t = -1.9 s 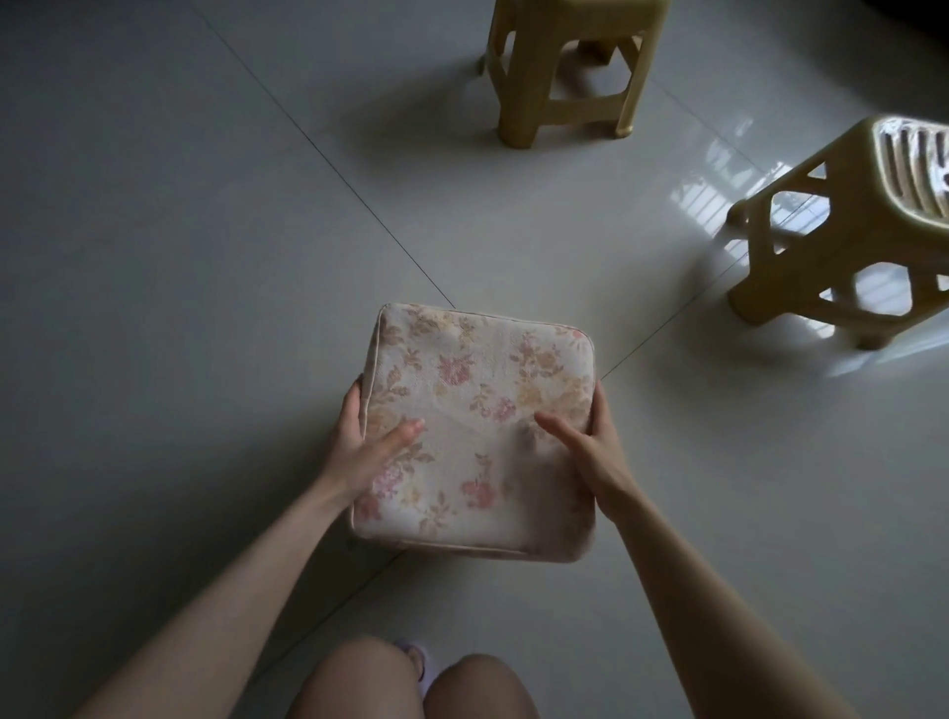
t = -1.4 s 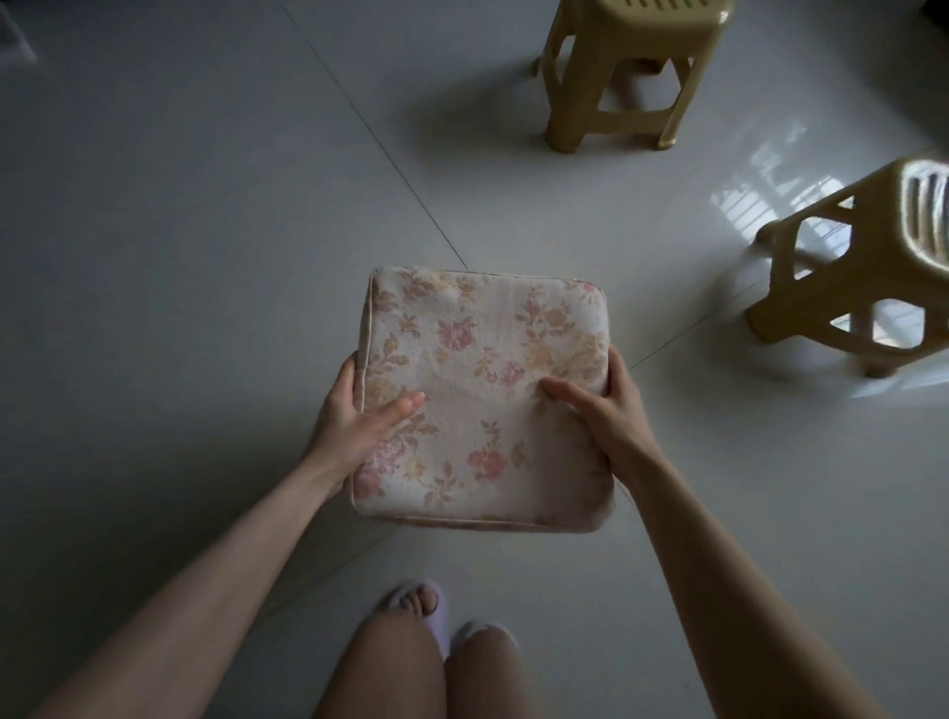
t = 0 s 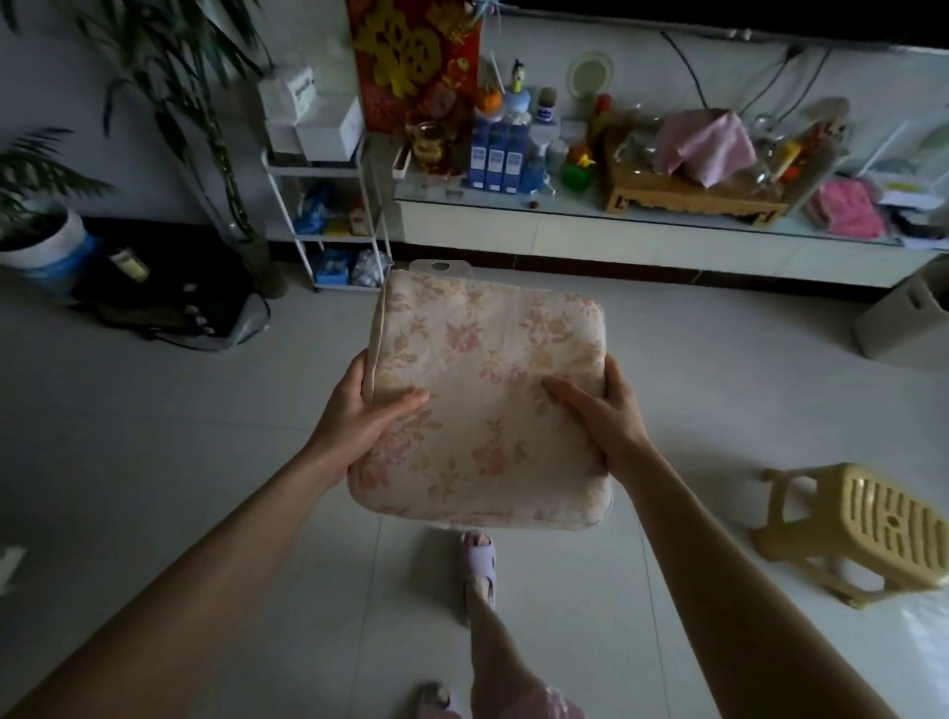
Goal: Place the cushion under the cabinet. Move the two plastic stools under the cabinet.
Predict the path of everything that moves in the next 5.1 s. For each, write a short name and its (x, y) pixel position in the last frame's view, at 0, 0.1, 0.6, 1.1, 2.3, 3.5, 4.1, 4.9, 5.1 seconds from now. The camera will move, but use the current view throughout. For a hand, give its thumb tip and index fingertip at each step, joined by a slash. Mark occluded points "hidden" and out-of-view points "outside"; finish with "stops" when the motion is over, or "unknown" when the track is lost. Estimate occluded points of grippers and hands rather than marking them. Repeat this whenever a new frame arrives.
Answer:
floral cushion: (483, 399) (471, 360) (416, 254) (403, 270) (409, 314) (399, 310) stops
left hand: (431, 390)/(398, 345) (422, 345)/(389, 308) (371, 228)/(352, 211) (371, 239)/(360, 235) (387, 295)/(380, 286) (407, 176)/(414, 180) (624, 342)/(639, 308) outside outside
right hand: (549, 373)/(577, 347) (528, 329)/(552, 307) (448, 212)/(469, 202) (425, 237)/(442, 231) (424, 291)/(435, 285) (464, 197)/(491, 203) (691, 364)/(732, 385) outside outside

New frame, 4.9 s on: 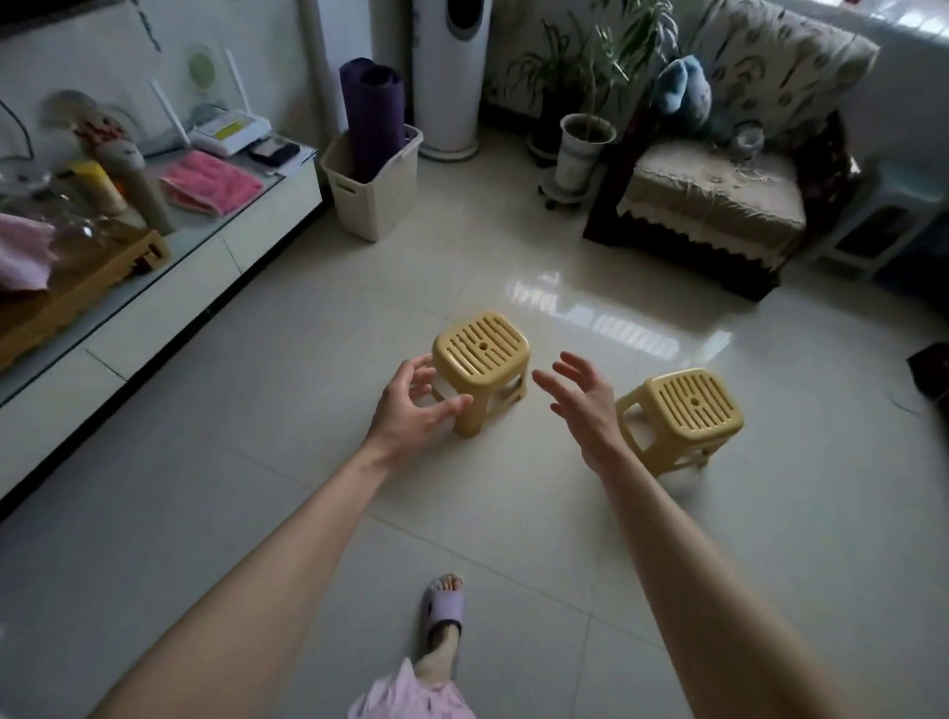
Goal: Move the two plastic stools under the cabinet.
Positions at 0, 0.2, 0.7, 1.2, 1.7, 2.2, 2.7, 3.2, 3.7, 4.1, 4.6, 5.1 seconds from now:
yellow plastic stool: (480, 366) (480, 366) (480, 366) (480, 366) (480, 366) (478, 361) (474, 351) (471, 299) (432, 277) (350, 390) (157, 597) outside
left hand: (467, 395)/(437, 356) (477, 327)/(446, 298) (503, 242)/(468, 235) (514, 245)/(480, 247) (490, 310)/(461, 315) (479, 344)/(441, 352) (471, 342)/(433, 341) (475, 280)/(426, 283) (454, 264)/(384, 282) (365, 411)/(264, 470) (112, 706)/outside outside
right hand: (534, 372)/(554, 349) (533, 304)/(552, 289) (534, 229)/(538, 222) (533, 225)/(529, 222) (510, 294)/(509, 289) (498, 328)/(498, 311) (497, 315)/(497, 293) (502, 245)/(494, 220) (472, 205)/(452, 169) (379, 303)/(343, 250) (160, 493)/(116, 418) outside

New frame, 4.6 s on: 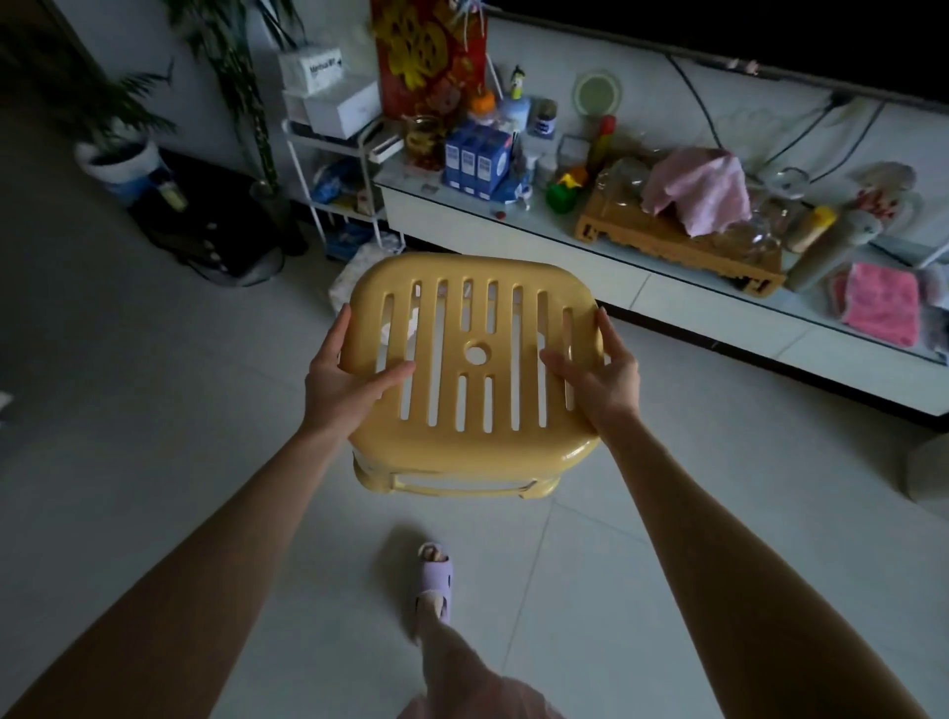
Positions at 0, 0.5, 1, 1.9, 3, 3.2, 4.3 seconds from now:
yellow plastic stool: (473, 369) (419, 267) (443, 254) (469, 310) (466, 318) stops
left hand: (414, 361)/(349, 302) (366, 239)/(328, 201) (406, 224)/(389, 196) (447, 295)/(434, 275) (447, 306)/(433, 286) (447, 292)/(432, 276) (490, 259)/(517, 236)
right hand: (544, 347)/(597, 304) (466, 240)/(514, 220) (477, 234)/(517, 229) (491, 303)/(519, 298) (487, 315)/(515, 313) (486, 300)/(513, 301) (560, 290)/(608, 304)

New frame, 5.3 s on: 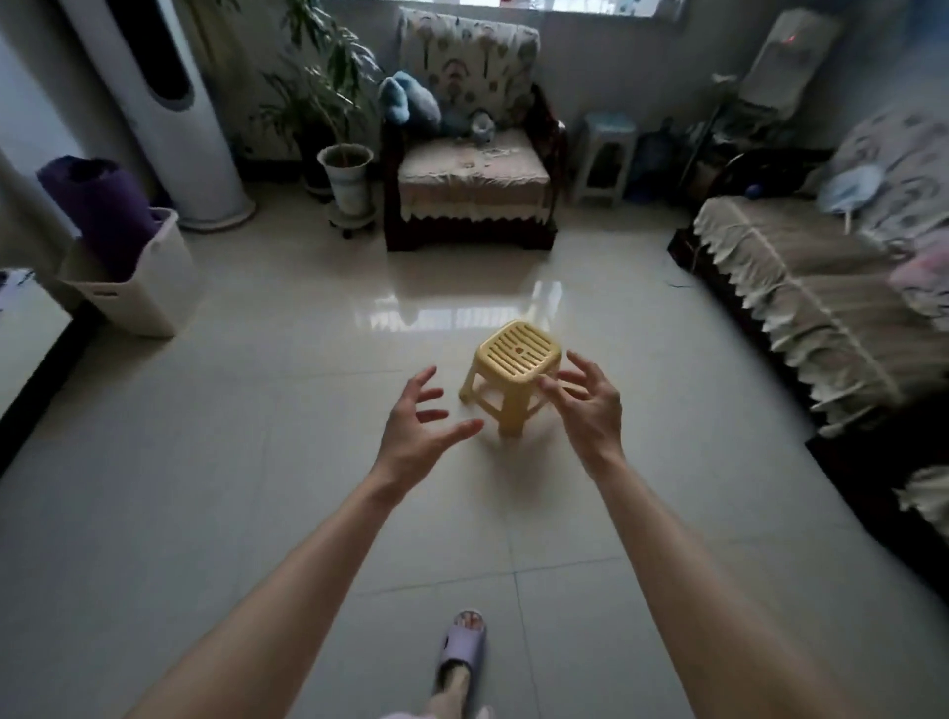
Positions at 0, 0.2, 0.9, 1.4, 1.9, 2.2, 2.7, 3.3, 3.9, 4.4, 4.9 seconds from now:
yellow plastic stool: (513, 371) (513, 371) (513, 371) (513, 371) (513, 371) (513, 371) (513, 371) (518, 365) (504, 296) (453, 318) (389, 454)
left hand: (481, 418)/(437, 362) (546, 358)/(512, 314) (631, 264)/(587, 246) (595, 252)/(555, 248) (548, 277)/(515, 281) (535, 299)/(505, 305) (519, 347)/(488, 355) (519, 347)/(485, 355) (524, 264)/(483, 281) (490, 287)/(453, 319) (445, 433)/(410, 517)
right hand: (537, 378)/(563, 353) (595, 328)/(620, 310) (656, 241)/(664, 232) (609, 230)/(607, 221) (559, 252)/(554, 246) (545, 278)/(540, 272) (532, 327)/(529, 314) (533, 323)/(529, 307) (527, 233)/(511, 216) (479, 238)/(446, 216) (403, 353)/(348, 327)

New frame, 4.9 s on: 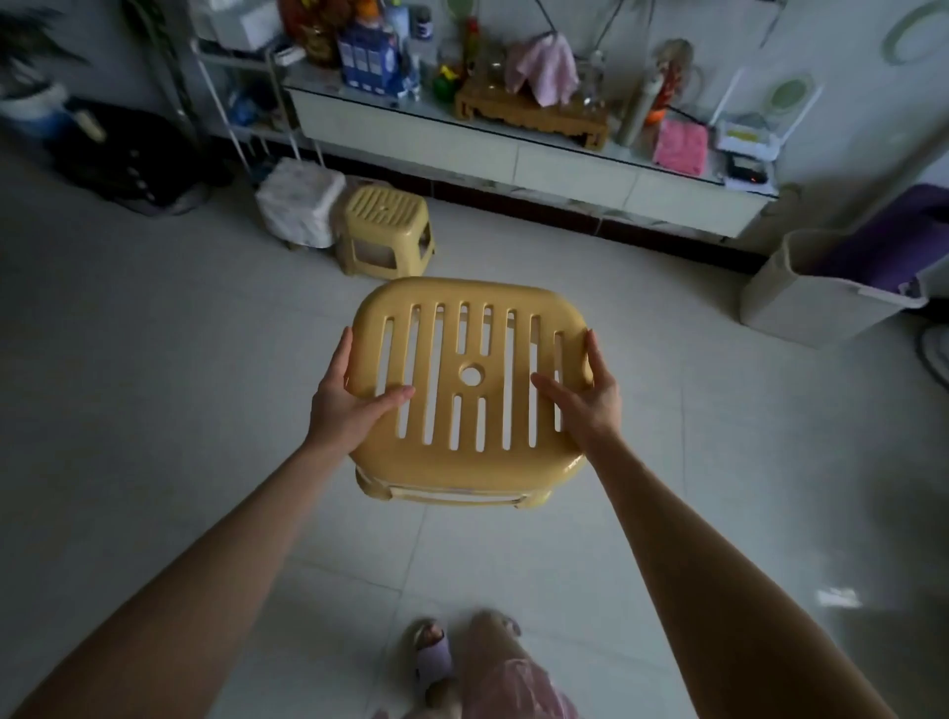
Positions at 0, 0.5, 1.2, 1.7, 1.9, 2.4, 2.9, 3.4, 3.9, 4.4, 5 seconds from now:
yellow plastic stool: (469, 387) (378, 262) (333, 136) (344, 108) (355, 113) (371, 132) (381, 173) (387, 198) stops
left hand: (413, 381)/(349, 327) (322, 235)/(264, 207) (288, 101)/(253, 80) (306, 74)/(284, 58) (323, 80)/(304, 67) (347, 101)/(331, 97) (357, 155)/(343, 143) (364, 186)/(352, 171) (369, 195)/(355, 181) (368, 192)/(354, 179) (361, 165)/(348, 158)
right hand: (534, 372)/(589, 329) (418, 221)/(460, 191) (361, 97)/(397, 82) (367, 75)/(400, 69) (379, 84)/(409, 80) (395, 114)/(420, 110) (401, 162)/(425, 156) (404, 193)/(428, 186) (407, 201)/(430, 195) (405, 199)/(428, 194) (397, 175)/(422, 176)

